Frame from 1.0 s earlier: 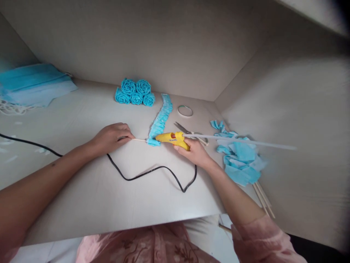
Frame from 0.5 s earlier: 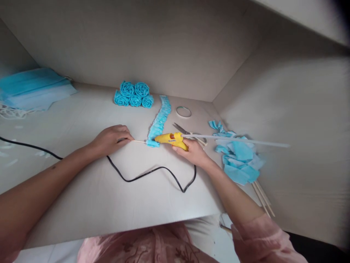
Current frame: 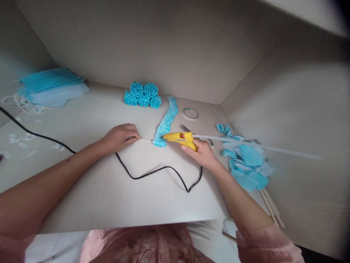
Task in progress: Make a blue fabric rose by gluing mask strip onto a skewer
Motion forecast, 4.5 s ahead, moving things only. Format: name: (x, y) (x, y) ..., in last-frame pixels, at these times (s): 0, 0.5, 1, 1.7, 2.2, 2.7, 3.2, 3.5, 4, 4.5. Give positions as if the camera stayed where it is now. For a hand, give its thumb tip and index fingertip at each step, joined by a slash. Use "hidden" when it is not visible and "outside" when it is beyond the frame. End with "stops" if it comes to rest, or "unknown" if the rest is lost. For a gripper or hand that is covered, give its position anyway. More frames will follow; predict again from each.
yellow hot glue gun: (183, 138) (184, 137) (185, 138) (181, 144) (193, 137) (193, 135) (192, 132) (192, 131) (194, 130) (197, 129)
wooden skewer: (144, 140) (144, 139) (143, 140) (142, 139) (144, 140) (142, 137) (115, 132) (121, 134) (122, 133) (120, 136)
left hand: (138, 137)/(140, 141) (138, 137)/(140, 141) (138, 137)/(140, 141) (140, 136)/(141, 140) (139, 137)/(141, 141) (137, 136)/(140, 138) (149, 144)/(150, 145) (155, 146)/(155, 144) (154, 143)/(154, 144) (155, 140)/(156, 142)
right hand: (182, 146)/(188, 149) (182, 146)/(188, 150) (184, 146)/(188, 149) (180, 151)/(187, 155) (191, 146)/(190, 148) (191, 143)/(191, 148) (191, 141)/(192, 146) (193, 141)/(191, 144) (197, 140)/(192, 145) (198, 138)/(195, 143)

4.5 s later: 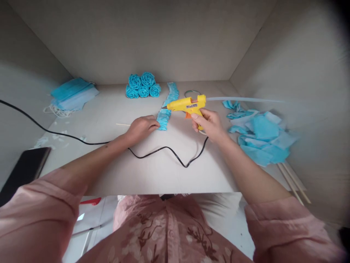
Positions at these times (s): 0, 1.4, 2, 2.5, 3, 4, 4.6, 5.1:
yellow hot glue gun: (190, 105) (184, 111) (181, 119) (185, 118) (183, 117) stops
wooden skewer: (126, 125) (150, 128) (145, 127) (149, 127) stops
left hand: (157, 126)/(159, 128) (148, 125)/(152, 110) (143, 127)/(147, 127) stops
right hand: (191, 114)/(193, 121) (183, 119)/(185, 124) (180, 127)/(183, 130) (183, 125)/(190, 129) (181, 125)/(183, 128) stops

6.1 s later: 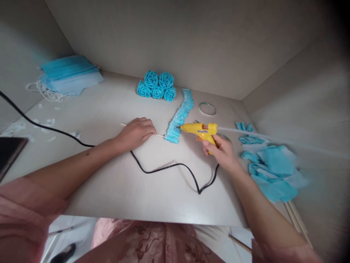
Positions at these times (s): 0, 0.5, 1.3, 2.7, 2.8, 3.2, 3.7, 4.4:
yellow hot glue gun: (203, 130) (197, 135) (201, 132) (198, 136) (196, 136) (200, 134) (196, 136) (197, 136)

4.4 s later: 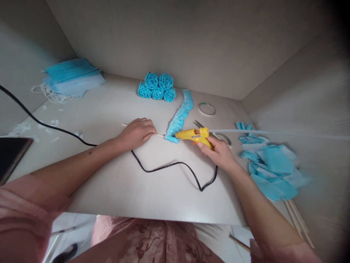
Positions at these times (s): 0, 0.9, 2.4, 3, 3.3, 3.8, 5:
yellow hot glue gun: (196, 135) (200, 132) (194, 134) (193, 133) (195, 133) (203, 123) (214, 119)
ruffled blue mask strip: (180, 116) (180, 116) (181, 115) (181, 114) (181, 114) (181, 112) (174, 110)
right hand: (197, 144)/(198, 146) (200, 140)/(200, 144) (195, 142)/(192, 140) (193, 143)/(193, 140) (193, 142)/(193, 140) (203, 131)/(202, 138) (215, 127)/(205, 127)

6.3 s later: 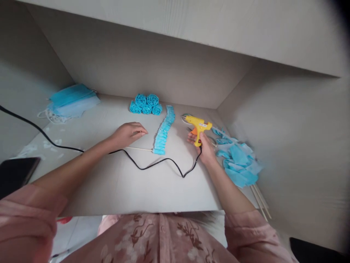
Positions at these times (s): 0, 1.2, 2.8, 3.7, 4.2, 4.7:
yellow hot glue gun: (199, 124) (200, 124) (207, 122) (190, 129) (184, 121) (177, 133)
wooden skewer: (137, 148) (137, 148) (137, 148) (140, 150) (139, 141) (136, 142)
ruffled blue mask strip: (163, 131) (163, 130) (166, 119) (161, 129) (161, 124) (161, 124)
left hand: (145, 132)/(147, 135) (165, 112)/(164, 115) (174, 81)/(176, 83) (134, 146)/(135, 145) (134, 139)/(135, 141) (132, 140)/(133, 141)
right hand: (200, 131)/(194, 131) (201, 131)/(194, 133) (207, 130)/(200, 132) (193, 138)/(189, 140) (187, 133)/(186, 127) (181, 143)/(179, 140)

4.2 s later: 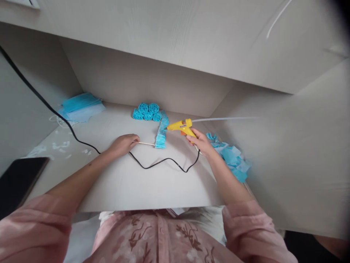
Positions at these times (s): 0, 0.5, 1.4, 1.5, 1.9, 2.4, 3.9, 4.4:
yellow hot glue gun: (183, 126) (176, 137) (173, 141) (174, 140) (172, 141) (173, 141) stops
right hand: (185, 136)/(184, 132) (181, 145)/(178, 143) (177, 147)/(175, 146) stops

